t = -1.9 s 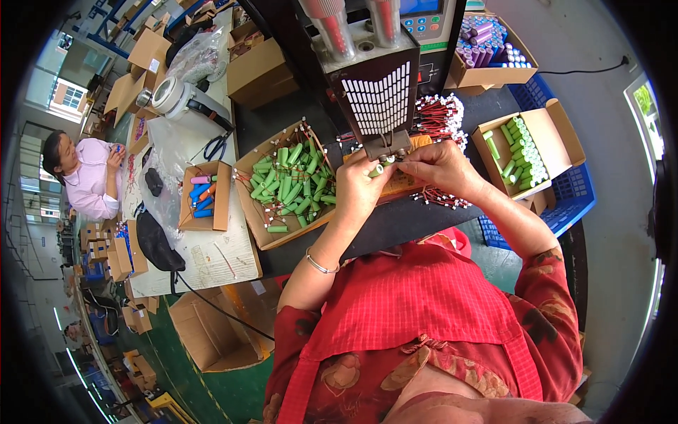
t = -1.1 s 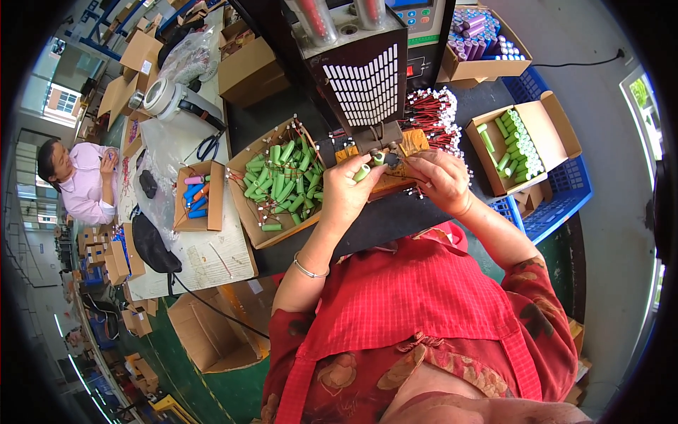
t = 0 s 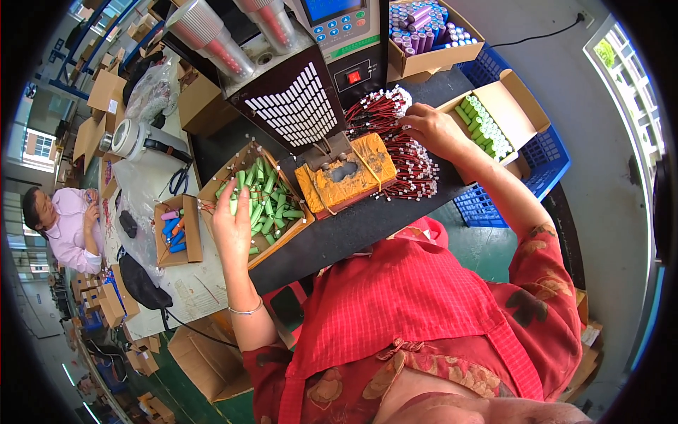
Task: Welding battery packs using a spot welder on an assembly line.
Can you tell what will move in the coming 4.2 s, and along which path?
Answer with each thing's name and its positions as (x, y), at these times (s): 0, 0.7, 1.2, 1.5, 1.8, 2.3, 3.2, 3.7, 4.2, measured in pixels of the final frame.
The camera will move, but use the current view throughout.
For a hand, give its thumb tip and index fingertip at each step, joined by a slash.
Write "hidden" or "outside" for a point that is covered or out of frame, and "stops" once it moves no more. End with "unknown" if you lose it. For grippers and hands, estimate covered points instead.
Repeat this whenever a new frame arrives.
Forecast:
green battery cell: (233, 205) (326, 203) (344, 195) (336, 176) (338, 165) (337, 185) (333, 168) hidden hidden
red and black connector wire: hidden (426, 173) (376, 193) (360, 167) (356, 162) (370, 190) (347, 165) hidden hidden
left hand: (246, 192)/(236, 181) (341, 206)/(336, 184) (358, 197)/(354, 181) (348, 179)/(339, 161) (346, 172)/(341, 158) (347, 189)/(346, 176) (333, 175)/(330, 165) (322, 218)/(318, 210) (452, 169)/(454, 169)
right hand: (409, 131)/(407, 125) (438, 168)/(432, 175) (386, 198)/(383, 174) (364, 164)/(370, 173) (357, 164)/(363, 174) (378, 197)/(374, 190) (349, 170)/(346, 166) (470, 160)/(460, 148) (468, 142)/(464, 138)

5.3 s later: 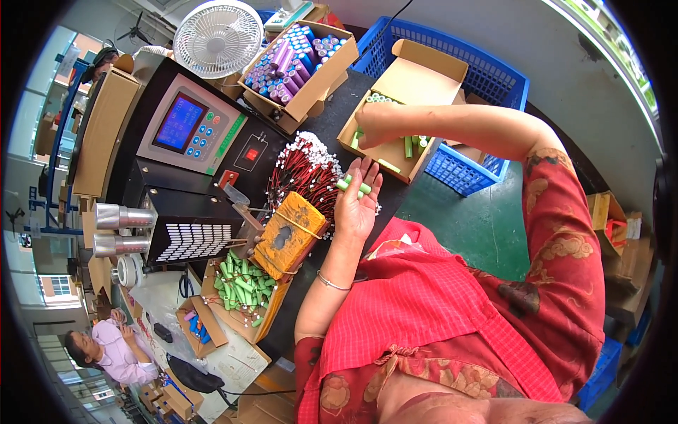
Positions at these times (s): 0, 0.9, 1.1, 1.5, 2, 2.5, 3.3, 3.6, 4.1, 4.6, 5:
bunch of green battery cells: (354, 187) (364, 212) (369, 228) (337, 251) (294, 268) (275, 261) (276, 240) (280, 235) (271, 254) (278, 244) (254, 260)
red and black connector wire: hidden hidden hidden hidden (313, 152) (322, 224) (309, 225) (304, 226) (295, 228) (288, 226) hidden
left hand: (358, 171)/(361, 159) (371, 203)/(371, 196) (379, 221)/(382, 217) (350, 248)/(352, 237) (306, 265)/(305, 253) (288, 251)/(277, 242) (287, 233)/(273, 228) (289, 233)/(281, 229) (282, 250)/(271, 239) (285, 237)/(277, 234) (261, 250)/(250, 244)
right hand: (366, 146)/(378, 135) (343, 170)/(333, 166) (327, 176)/(325, 169) (322, 169)/(317, 163) (316, 153)/(319, 149) (324, 219)/(329, 219) (312, 224)/(320, 226) (321, 217)/(318, 212) (301, 225)/(309, 227) (290, 229)/(299, 231) (299, 201)/(296, 194)

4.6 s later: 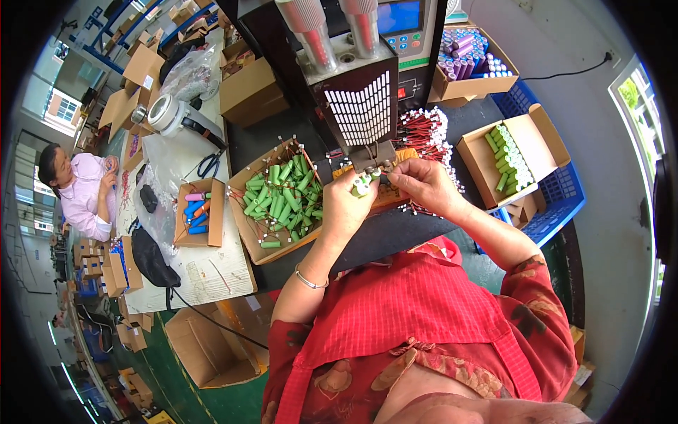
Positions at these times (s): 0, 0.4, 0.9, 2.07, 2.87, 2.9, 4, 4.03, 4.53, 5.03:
bunch of green battery cells: (364, 182) (328, 182) (281, 198) (366, 183) (364, 183) (365, 182) (360, 180) stops
red and black connector wire: hidden hidden hidden (407, 182) (409, 180) (409, 179) (411, 186) (410, 184) (393, 178) (383, 173)
left hand: (377, 181)/(370, 173) (344, 177)/(333, 164) (286, 193)/(286, 184) (378, 182)/(372, 175) (379, 183)/(373, 170) (379, 182)/(373, 169) (373, 185)/(367, 182) (371, 186)/(366, 182) (376, 187)/(371, 177) (372, 181)/(364, 176)
right hand: (393, 177)/(395, 184) (417, 159)/(413, 152) (430, 156)/(433, 152) (416, 186)/(422, 182) (418, 185)/(424, 181) (416, 184)/(423, 180) (412, 192)/(411, 192) (412, 191)/(411, 192) (399, 182)/(399, 186) (386, 179)/(385, 181)

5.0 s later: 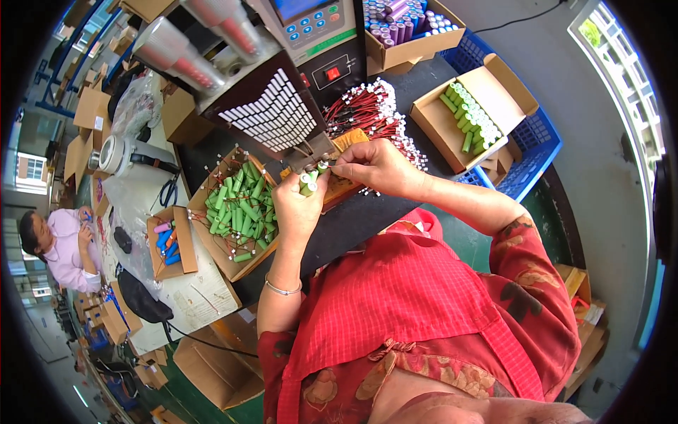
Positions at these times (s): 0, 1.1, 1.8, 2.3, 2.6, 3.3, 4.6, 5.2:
bunch of green battery cells: (311, 178) (303, 203) (322, 192) (320, 181) (321, 174) (306, 195) (224, 208) (303, 184)
red and black connector wire: hidden (420, 121) (380, 197) (346, 169) (342, 166) (358, 200) hidden hidden
left hand: (325, 173)/(317, 170) (307, 197)/(309, 182) (345, 188)/(335, 172) (337, 178)/(327, 164) (336, 173)/(328, 162) (323, 195)/(320, 182) (232, 200)/(224, 189) (314, 183)/(306, 171)
right hand: (338, 169)/(339, 171) (429, 123)/(430, 122) (397, 193)/(393, 184) (352, 173)/(355, 177) (346, 171)/(349, 177) (370, 202)/(363, 194) (412, 141)/(408, 133) (392, 140)/(392, 139)

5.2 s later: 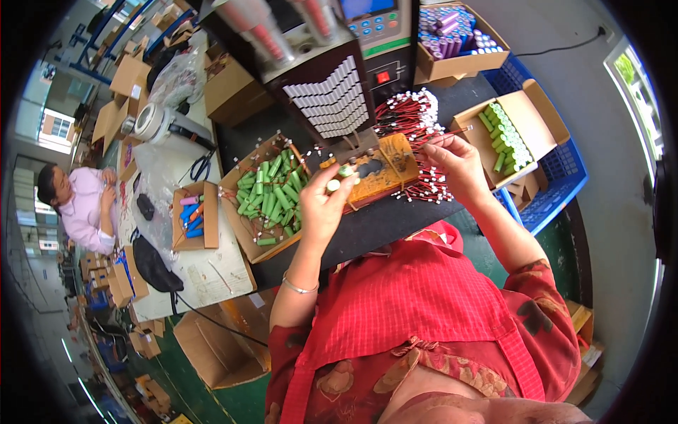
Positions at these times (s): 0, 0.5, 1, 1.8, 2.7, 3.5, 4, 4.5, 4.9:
bunch of green battery cells: (340, 178) (359, 171) (353, 179) (358, 170) (281, 192) (379, 180) (369, 166) (366, 163) (360, 171)
red and black connector wire: (432, 143) (404, 141) (406, 145) (381, 165) hidden hidden hidden hidden hidden
red and black connector wire: hidden hidden hidden hidden hidden (423, 201) (385, 163) (384, 164) (390, 187)
left hand: (351, 179)/(344, 166) (371, 172)/(365, 159) (368, 179)/(364, 165) (368, 170)/(362, 169) (284, 191)/(282, 175) (393, 185)/(390, 172) (373, 173)/(366, 159) (369, 171)/(364, 161) (365, 181)/(360, 172)
right hand: (430, 147)/(430, 147) (393, 150)/(395, 151) (409, 140)/(407, 145) (386, 170)/(386, 169) (441, 152)/(442, 147) (433, 207)/(435, 200) (387, 166)/(391, 175) (388, 171)/(385, 173) (396, 188)/(393, 188)

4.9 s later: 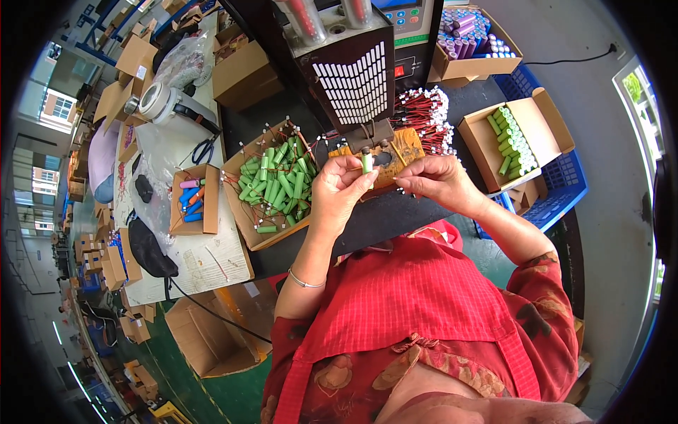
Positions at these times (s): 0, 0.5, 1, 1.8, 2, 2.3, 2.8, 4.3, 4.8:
bunch of green battery cells: hidden hidden hidden (491, 127) (494, 174) (464, 212) (442, 245) (353, 171) (360, 167)
red and black connector wire: (397, 181) (385, 153) hidden hidden hidden hidden hidden hidden hidden
left hand: (371, 174)/(368, 164) (371, 162)/(367, 150) (319, 172)/(302, 154) (500, 143)/(496, 116) (495, 187)/(504, 174) (478, 227)/(483, 211) (453, 262)/(455, 253) (373, 172)/(364, 161) (374, 165)/(366, 155)
right hand: (403, 182)/(399, 182) (386, 157)/(387, 161) (473, 133)/(472, 128) (488, 124)/(485, 119) (481, 167)/(478, 162) (449, 140)/(445, 133) (428, 127)/(431, 123) (406, 162)/(407, 167) (397, 155)/(400, 166)

